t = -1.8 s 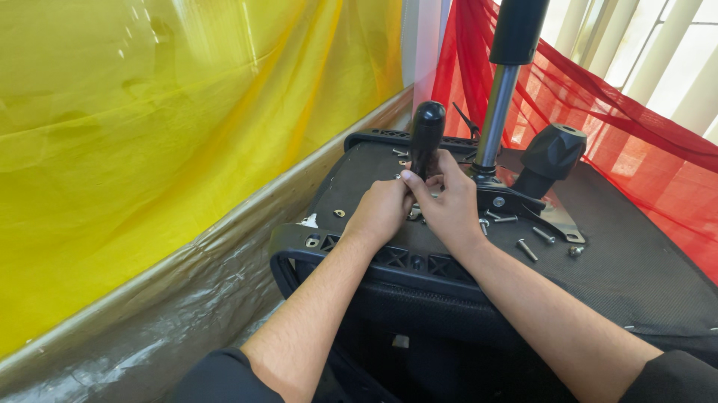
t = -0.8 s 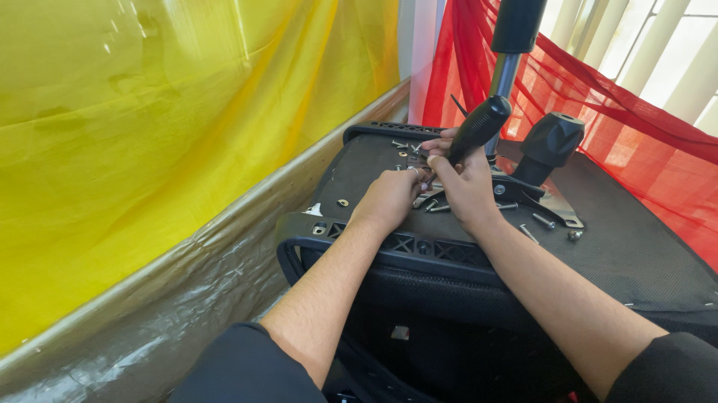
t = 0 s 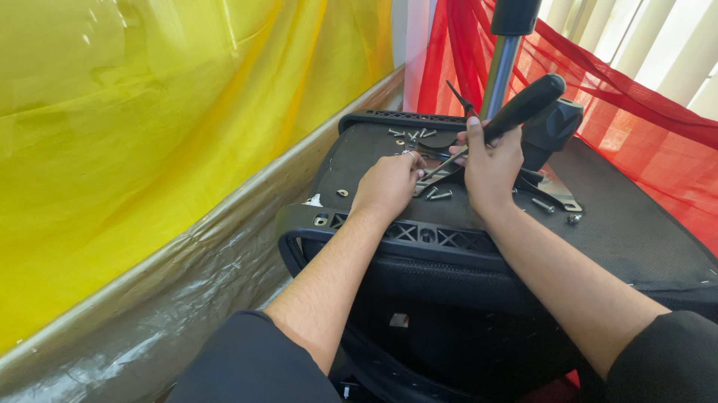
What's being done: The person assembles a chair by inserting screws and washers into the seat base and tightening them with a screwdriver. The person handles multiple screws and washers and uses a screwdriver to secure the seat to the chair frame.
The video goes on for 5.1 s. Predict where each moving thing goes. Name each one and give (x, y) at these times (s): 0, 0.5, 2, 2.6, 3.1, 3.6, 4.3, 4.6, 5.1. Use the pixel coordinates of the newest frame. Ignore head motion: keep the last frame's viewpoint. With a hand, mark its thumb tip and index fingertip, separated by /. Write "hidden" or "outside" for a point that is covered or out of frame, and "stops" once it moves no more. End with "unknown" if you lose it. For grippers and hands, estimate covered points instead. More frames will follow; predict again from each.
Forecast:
black-handled screwdriver: (491, 131) (520, 127) (558, 235) (558, 234) (560, 228) (579, 211) (552, 190) (560, 196) (565, 214)
long silver screw: (528, 220) (528, 220) (528, 220) (528, 220) (528, 220) (528, 220) (541, 221) (538, 239) (553, 252)
black plastic loop armrest: (424, 236) (427, 236) (425, 237) (426, 234) (420, 235) (428, 243) (439, 241) stops
left hand: (419, 170)/(422, 169) (455, 238)/(437, 223) (405, 266)/(377, 221) (409, 261)/(377, 216) (510, 264)/(474, 219) (530, 283)/(484, 246) (519, 292)/(486, 239) (517, 285)/(482, 235) (519, 286)/(477, 240)
right hand: (472, 118)/(483, 123) (498, 120)/(509, 120) (539, 299)/(531, 218) (537, 296)/(538, 216) (548, 299)/(539, 214) (546, 223)/(543, 202) (526, 212)/(531, 197) (538, 234)/(540, 211) (542, 259)/(520, 214)

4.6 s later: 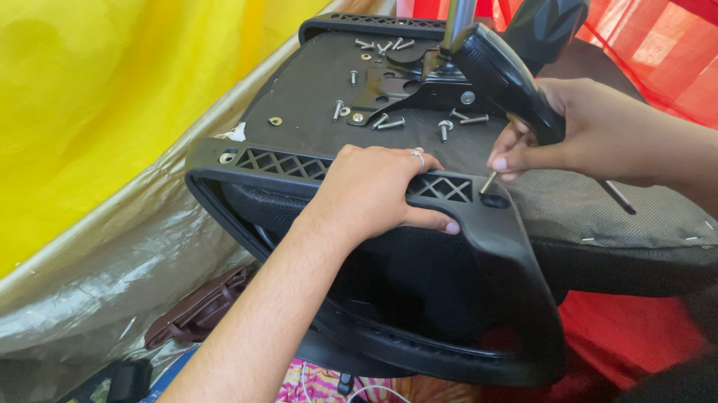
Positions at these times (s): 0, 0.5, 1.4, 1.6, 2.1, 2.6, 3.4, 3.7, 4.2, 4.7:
black-handled screwdriver: (541, 121) (538, 147) (541, 157) (550, 159) (563, 139) (568, 129) (552, 149) (535, 163) stops
long silver screw: (489, 181) (496, 199) (500, 202) (499, 201) (501, 195) (508, 180) (498, 199) (489, 203) stops
left hand: (456, 237)/(432, 172) (459, 239)/(423, 178) (463, 238)/(435, 173) (447, 254)/(428, 178) (446, 247)/(430, 181) (448, 250)/(422, 177) (451, 236)/(421, 171) stops
right hand: (503, 172)/(513, 141) (496, 206)/(483, 145) (497, 195)/(497, 161) (509, 196)/(507, 171) (517, 174)/(514, 152) (524, 157)/(539, 152) (513, 190)/(509, 174) (496, 208)/(503, 185) (494, 202)/(509, 187) (488, 198)/(507, 180)

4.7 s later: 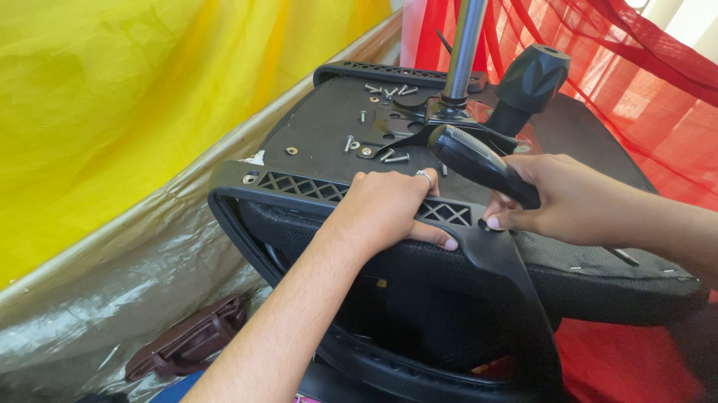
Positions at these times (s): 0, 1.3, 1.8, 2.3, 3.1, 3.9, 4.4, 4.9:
black-handled screwdriver: (522, 193) (520, 191) (527, 193) (602, 106) (606, 83) (549, 96) (547, 83) (548, 90)
long silver screw: (487, 226) (493, 226) (497, 228) (501, 231) (500, 227) (497, 230) stops
left hand: (453, 252)/(427, 194) (457, 254)/(434, 200) (500, 237)/(506, 213) (498, 237)/(492, 219) (500, 239)/(491, 220) (496, 243)/(490, 223) (497, 240)/(495, 224) (495, 238)/(486, 217)
right hand: (485, 224)/(501, 208) (494, 225)/(505, 210) (500, 233)/(511, 213) (598, 72)/(578, 97) (601, 69)/outside (555, 52)/outside (533, 54)/outside (527, 50)/outside

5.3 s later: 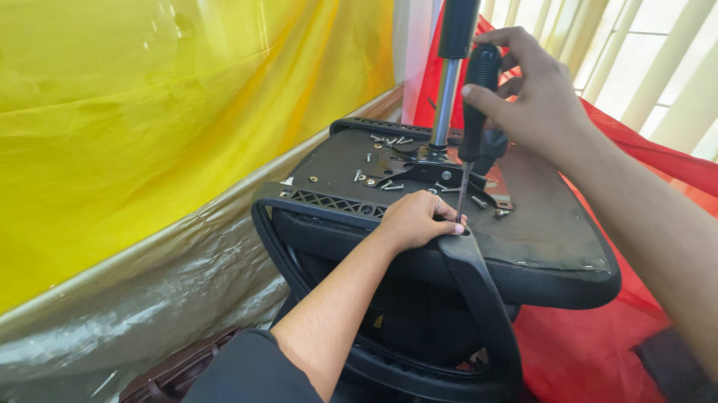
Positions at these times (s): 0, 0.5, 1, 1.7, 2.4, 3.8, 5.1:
black-handled screwdriver: (472, 132) (467, 130) (464, 133) (478, 139) (494, 133) (480, 135) (475, 136)
right hand: (466, 93)/(479, 39) (472, 78)/(472, 38) (453, 81)/(463, 36) (466, 98)/(484, 53) (494, 84)/(523, 40) (467, 103)/(498, 42) (476, 113)/(493, 43)

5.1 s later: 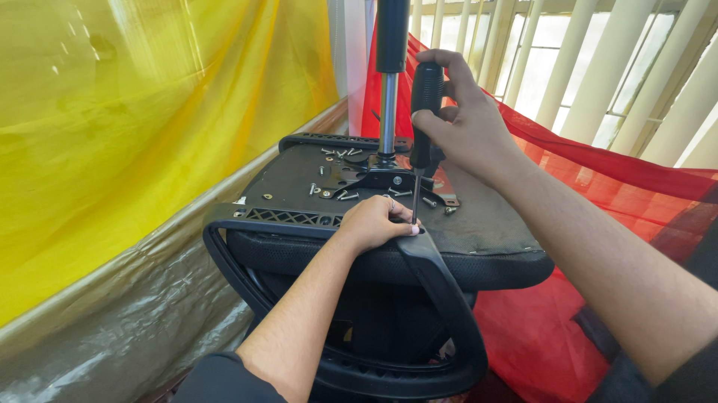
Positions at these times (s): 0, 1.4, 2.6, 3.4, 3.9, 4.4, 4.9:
black-handled screwdriver: (422, 142) (432, 143) (478, 241) (478, 253) (475, 257) stops
left hand: (417, 234)/(416, 224) (424, 236)/(419, 225) (405, 221)/(411, 208) (397, 256)/(390, 215) (396, 252)/(404, 209) (418, 228)/(415, 220) (415, 230)/(423, 225)
right hand: (421, 121)/(430, 59) (414, 112)/(439, 59) (427, 220)/(433, 194) (420, 267)/(418, 214) (416, 259)/(419, 209) stops

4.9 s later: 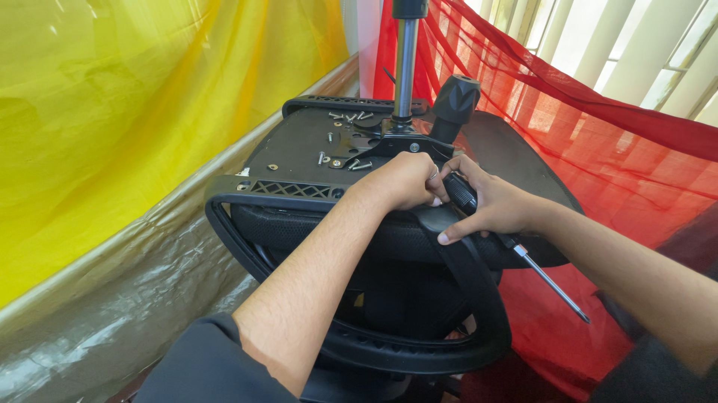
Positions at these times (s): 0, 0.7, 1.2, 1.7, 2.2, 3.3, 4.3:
black-handled screwdriver: (507, 238) (505, 236) (505, 239) (532, 168) (504, 102) (457, 106) (452, 105)
left hand: (435, 205)/(445, 199) (436, 203)/(438, 186) (435, 205)/(433, 194) (437, 208)/(436, 194) (438, 204)/(441, 189) (429, 207)/(434, 193) (428, 203)/(436, 187)
right hand: (442, 238)/(439, 180) (441, 237)/(441, 178) (443, 239)/(443, 179) (541, 100)/(571, 82) (534, 29)/(559, 4) (462, 64)/outside (449, 52)/(460, 2)

